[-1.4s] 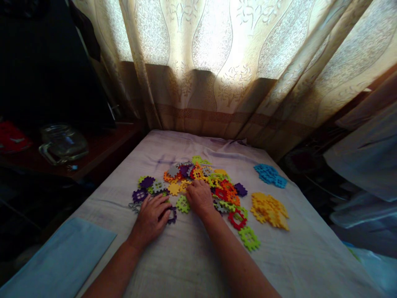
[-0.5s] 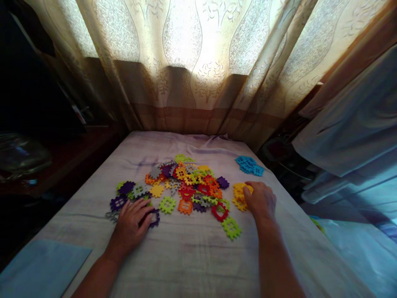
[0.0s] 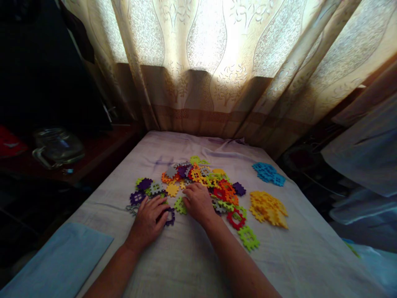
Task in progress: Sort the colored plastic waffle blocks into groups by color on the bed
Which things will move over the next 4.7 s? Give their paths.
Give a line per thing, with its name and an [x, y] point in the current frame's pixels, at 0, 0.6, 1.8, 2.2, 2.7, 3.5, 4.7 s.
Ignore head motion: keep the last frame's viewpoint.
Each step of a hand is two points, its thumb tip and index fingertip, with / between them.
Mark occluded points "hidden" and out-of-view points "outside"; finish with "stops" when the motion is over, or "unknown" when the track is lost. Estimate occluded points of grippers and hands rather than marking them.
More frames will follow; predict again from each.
solid yellow waffle block: [172, 190] [171, 189] [270, 201] hidden hidden hidden hidden
yellow waffle block: hidden hidden hidden hidden [216, 178] [269, 199] hidden
left hand: [167, 212]/[171, 207] [167, 213]/[170, 207] [167, 212]/[169, 206] [167, 212]/[169, 206] [167, 212]/[169, 206] [167, 212]/[169, 204] [178, 197]/[183, 187]
right hand: [184, 197]/[182, 194] [175, 194]/[175, 189] [265, 199]/[269, 196] [230, 189]/[228, 188] [216, 183]/[215, 185] [266, 197]/[266, 197] [235, 194]/[233, 192]

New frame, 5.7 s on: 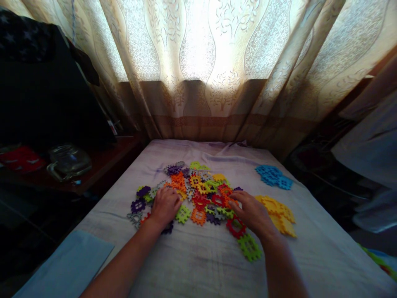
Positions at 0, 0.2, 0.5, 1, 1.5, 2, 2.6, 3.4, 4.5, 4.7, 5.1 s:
yellow waffle block: [182, 195] [186, 197] [204, 210] [275, 202] hidden hidden hidden hidden hidden hidden hidden
yellow waffle block: hidden hidden hidden hidden hidden hidden [191, 215] [194, 213] [273, 205] hidden hidden
left hand: [181, 201]/[179, 203] [183, 204]/[183, 205] [197, 212]/[199, 215] [182, 211]/[184, 204] [165, 213]/[168, 207] [166, 211]/[169, 206] [167, 211]/[170, 207] stops
right hand: [230, 201]/[227, 199] [225, 201]/[220, 194] [207, 211]/[203, 211] [274, 201]/[274, 197] [238, 192]/[236, 187] [192, 206]/[192, 195] [202, 206]/[198, 203] [201, 214]/[199, 210] [281, 200]/[279, 197] [253, 193]/[250, 191] [195, 227]/[190, 210]

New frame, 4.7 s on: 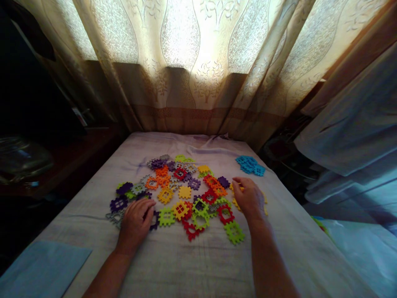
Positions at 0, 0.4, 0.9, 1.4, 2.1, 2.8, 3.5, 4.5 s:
yellow window waffle block: [181, 210] [180, 212] [182, 202] [241, 192] hidden hidden hidden hidden
right hand: [234, 182]/[231, 180] [182, 219]/[176, 204] [183, 210]/[182, 194] [241, 195]/[242, 185] [198, 196]/[198, 189] [210, 204]/[208, 195] [208, 202]/[206, 194] [218, 195]/[214, 191]

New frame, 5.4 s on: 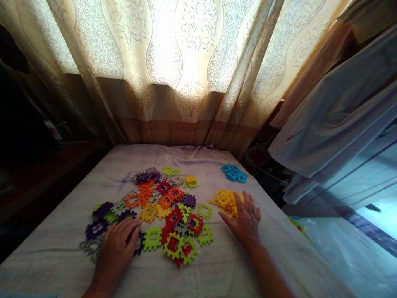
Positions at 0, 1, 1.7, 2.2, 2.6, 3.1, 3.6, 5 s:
pile of yellow waffle blocks: [228, 202] [207, 169] stops
solid yellow waffle block: [191, 179] [191, 179] [191, 179] [189, 180] [206, 170] hidden hidden hidden
lime green waffle block: [192, 185] [192, 185] [192, 185] [192, 185] [192, 185] [188, 186] [185, 192] [183, 195]
right hand: [222, 210]/[232, 194] [199, 175]/[206, 166] [194, 181]/[193, 175] [190, 183]/[192, 180] [204, 173]/[207, 170] [190, 184]/[189, 179] [185, 184]/[182, 182] [180, 195]/[176, 193]

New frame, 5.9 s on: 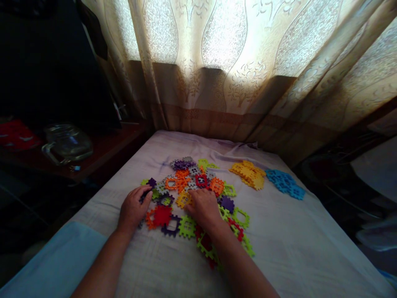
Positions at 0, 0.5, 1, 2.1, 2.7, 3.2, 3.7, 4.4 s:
yellow open waffle block: [184, 199] [224, 176] hidden hidden hidden hidden hidden hidden
solid yellow waffle block: [196, 202] [196, 202] [196, 202] [230, 184] hidden hidden hidden hidden
small yellow waffle block: hidden hidden hidden hidden [188, 194] [188, 194] [185, 194] [251, 179]
left hand: [151, 192]/[152, 189] [150, 192]/[150, 185] [197, 211]/[195, 195] [185, 198]/[190, 193] [179, 193]/[184, 191] [181, 196]/[185, 192] [175, 193]/[179, 187] [194, 202]/[196, 194]
right hand: [187, 205]/[188, 196] [230, 179]/[228, 178] [238, 184]/[234, 183] [237, 182]/[235, 181] [235, 183]/[231, 180] [197, 195]/[193, 193] [187, 198]/[190, 185] [245, 183]/[247, 176]

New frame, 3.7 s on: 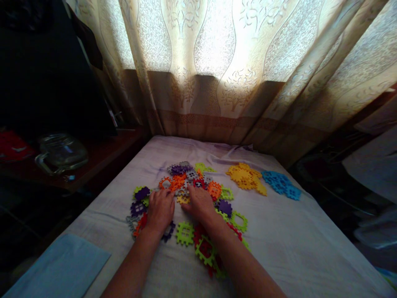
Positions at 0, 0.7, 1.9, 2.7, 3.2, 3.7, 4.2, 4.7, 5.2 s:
small yellow waffle block: [182, 199] [247, 182] hidden hidden hidden hidden hidden hidden hidden
red square frame block: [232, 235] [232, 235] [232, 235] [232, 235] [214, 223] [245, 237] [247, 242] [247, 242] hidden
red triangular waffle block: hidden hidden [207, 258] [207, 258] [207, 258] [207, 258] [204, 256] [223, 250] [241, 232]
pile of mixed-color waffle blocks: [188, 209] [188, 209] [179, 209] [181, 212] [180, 215] stops
left hand: [172, 199]/[176, 192] [192, 207]/[193, 199] [158, 193]/[155, 185] [165, 201]/[162, 191] [139, 237]/[143, 221] [141, 244]/[146, 227] [142, 242]/[147, 225] stops
right hand: [184, 204]/[187, 190] [241, 186]/[244, 179] [201, 180]/[197, 179] [221, 211]/[215, 206] [214, 233]/[209, 223] [243, 241]/[240, 236] [210, 267]/[210, 252] [220, 258]/[226, 251] [240, 240]/[242, 226]

